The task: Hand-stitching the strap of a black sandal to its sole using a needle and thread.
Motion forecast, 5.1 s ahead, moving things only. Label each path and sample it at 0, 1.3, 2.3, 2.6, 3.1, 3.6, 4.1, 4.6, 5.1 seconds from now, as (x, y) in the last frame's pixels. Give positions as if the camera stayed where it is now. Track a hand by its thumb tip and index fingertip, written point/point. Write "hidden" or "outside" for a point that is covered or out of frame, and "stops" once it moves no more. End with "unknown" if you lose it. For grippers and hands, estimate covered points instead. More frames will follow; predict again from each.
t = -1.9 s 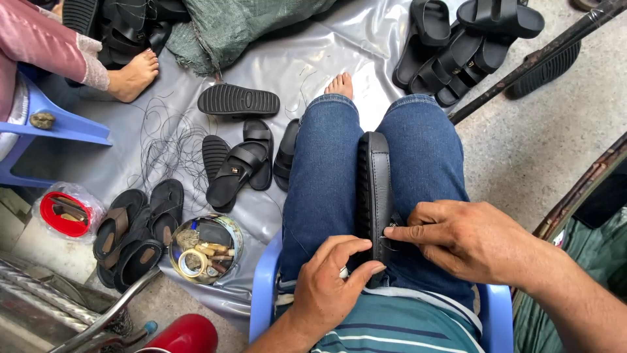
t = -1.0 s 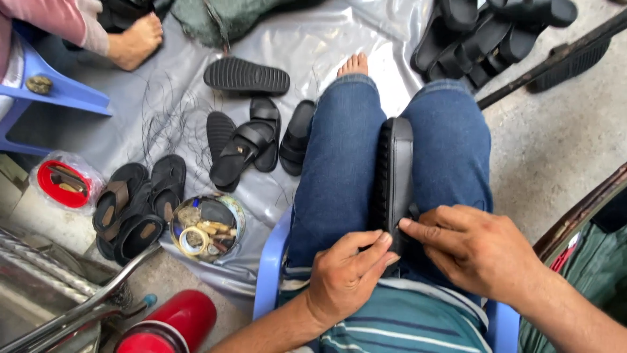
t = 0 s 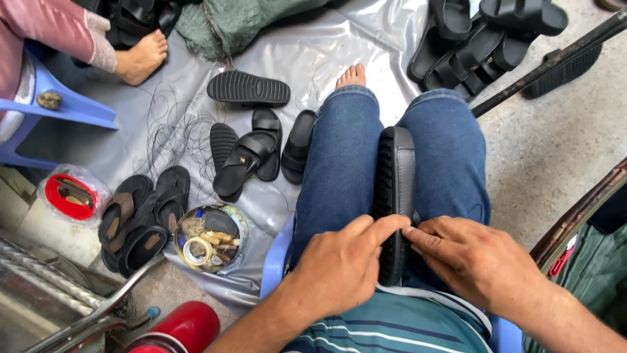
stitching awl needle: hidden hidden (438, 233) (410, 226) (408, 226) (397, 226) (411, 224) (424, 224) (448, 229)
left hand: (376, 254)/(406, 220) (378, 264)/(390, 230) (331, 243)/(346, 235) (382, 251)/(374, 225) (396, 256)/(389, 233) (397, 256)/(395, 236) (380, 263)/(387, 261) (374, 242)/(412, 216) (405, 230)/(410, 222)
right hand: (425, 257)/(404, 231) (488, 209)/(500, 166) (437, 265)/(413, 213) (440, 240)/(405, 224) (439, 242)/(405, 221) (413, 235)/(410, 232) (425, 243)/(406, 223) (475, 259)/(428, 218) (425, 236)/(412, 233)

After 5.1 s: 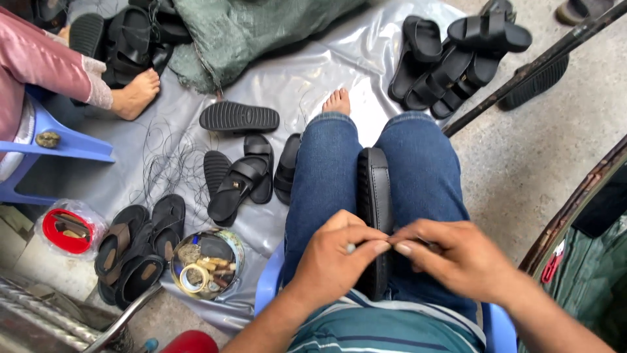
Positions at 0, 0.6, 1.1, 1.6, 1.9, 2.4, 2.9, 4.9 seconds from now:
stitching awl needle: (421, 241) (413, 239) (406, 237) hidden hidden hidden hidden hidden
black smartphone: (600, 211) (600, 211) (600, 211) (600, 211) (600, 211) (615, 190) (615, 193) outside
left hand: (383, 245)/(387, 237) (364, 291)/(375, 279) (341, 296)/(348, 289) (321, 258)/(337, 242) (247, 223)/(257, 230) (368, 82)/(359, 81) (528, 92)/(534, 87) (391, 75)/(380, 78)
right hand: (401, 250)/(390, 247) (517, 189)/(504, 194) (389, 241)/(388, 236) (429, 246)/(422, 237) outside (604, 193)/outside (593, 194)/outside (596, 196)/outside

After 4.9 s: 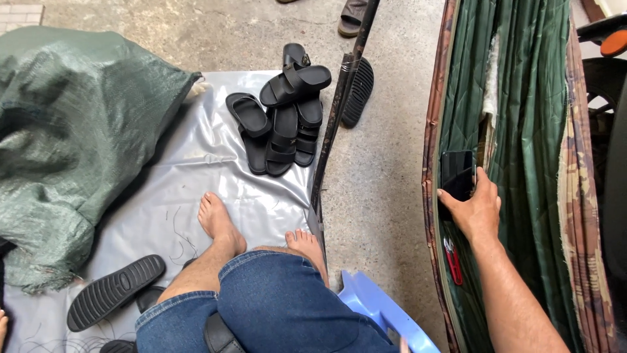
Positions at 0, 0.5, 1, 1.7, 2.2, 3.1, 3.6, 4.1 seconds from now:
black sandal with stitched sole edge: (221, 336) (221, 336) outside outside outside outside outside outside
black smartphone: (458, 176) (457, 178) hidden hidden (422, 253) stops
left hand: (208, 203)/(205, 203) (223, 269)/(217, 254) outside outside outside outside outside outside
right hand: (438, 195)/(481, 172) (438, 195)/(479, 170) (388, 261)/(379, 237) outside outside outside outside outside

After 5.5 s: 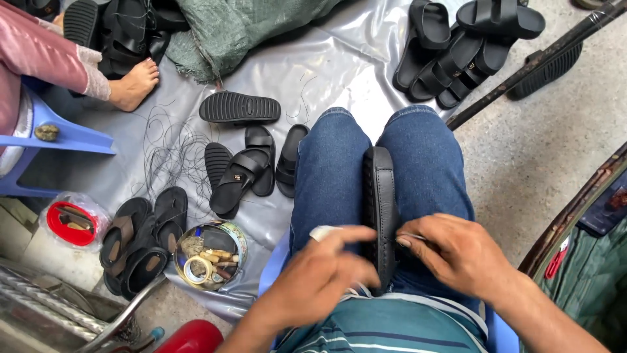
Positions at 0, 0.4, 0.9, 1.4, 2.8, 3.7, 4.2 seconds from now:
stitching awl needle: (413, 235) (421, 238) (429, 240) (439, 261) hidden (384, 229) (383, 231)
thin black stitching thread: (394, 240) (379, 237) (368, 234) (368, 241) hidden (365, 243) (371, 231)
left hand: (362, 283)/(376, 265) (358, 250)/(377, 226) outside outside (388, 256)/(380, 238) (337, 251)/(345, 249) (367, 245)/(371, 228)
right hand: (403, 242)/(403, 236) (404, 248)/(398, 244) (405, 242)/(401, 239) (412, 262)/(408, 268) (416, 254)/(395, 229) (411, 247)/(393, 227) (411, 249)/(389, 226)

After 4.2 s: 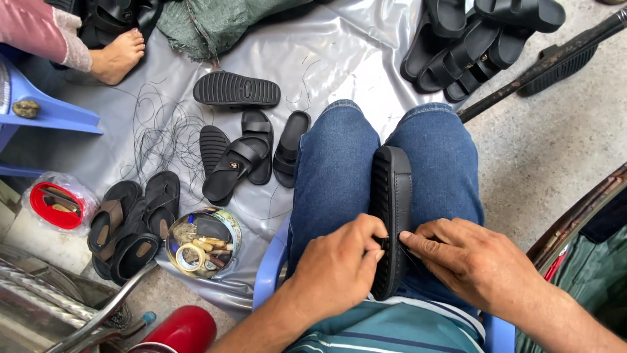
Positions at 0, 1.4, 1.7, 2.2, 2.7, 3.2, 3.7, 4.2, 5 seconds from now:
stitching awl needle: (394, 238) hidden (429, 246) (438, 237) (420, 225) (407, 232) (408, 231) (397, 231) (398, 230)
thin black stitching thread: (382, 238) hidden (417, 265) (393, 250) (373, 238) (377, 237) (381, 236) (385, 235) (388, 231)
left hand: (377, 253)/(382, 236) (392, 276)/(395, 273) (368, 257)/(377, 224) (394, 275)/(385, 225) (279, 201)/(289, 222) (400, 263)/(386, 236) (400, 262)/(392, 238) (400, 261)/(392, 240) (381, 243)/(393, 225)
right hand: (421, 259)/(400, 234) (469, 239)/(461, 236) (427, 257)/(425, 245) (415, 238)/(412, 230) (455, 252)/(420, 221) (442, 248)/(404, 228) (437, 256)/(411, 227) (417, 242)/(410, 235) (419, 252)/(406, 228)

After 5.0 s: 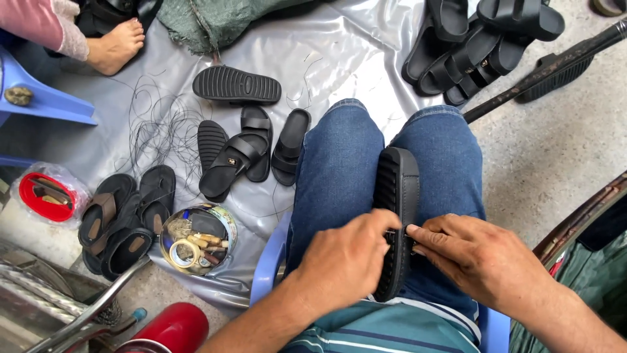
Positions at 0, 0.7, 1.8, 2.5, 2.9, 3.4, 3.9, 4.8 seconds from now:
stitching awl needle: (400, 230) (465, 244) (430, 242) (438, 245) (411, 230) (409, 228) (409, 229) (400, 225)
thin black stitching thread: (390, 231) (434, 242) (380, 241) (378, 235) (377, 232) hidden hidden (397, 247)
left hand: (383, 243)/(395, 225) (422, 244)/(424, 238) (365, 252)/(371, 241) (364, 248)/(391, 221) (310, 203)/(310, 188) (400, 261)/(391, 234) (399, 259)/(396, 239) (385, 272)/(394, 264)
right hand: (421, 253)/(408, 228) (463, 266)/(445, 200) (423, 247)/(423, 238) (421, 238)/(420, 237) (448, 248)/(411, 228) (445, 246)/(407, 222) (433, 246)/(409, 225) (429, 246)/(410, 224)

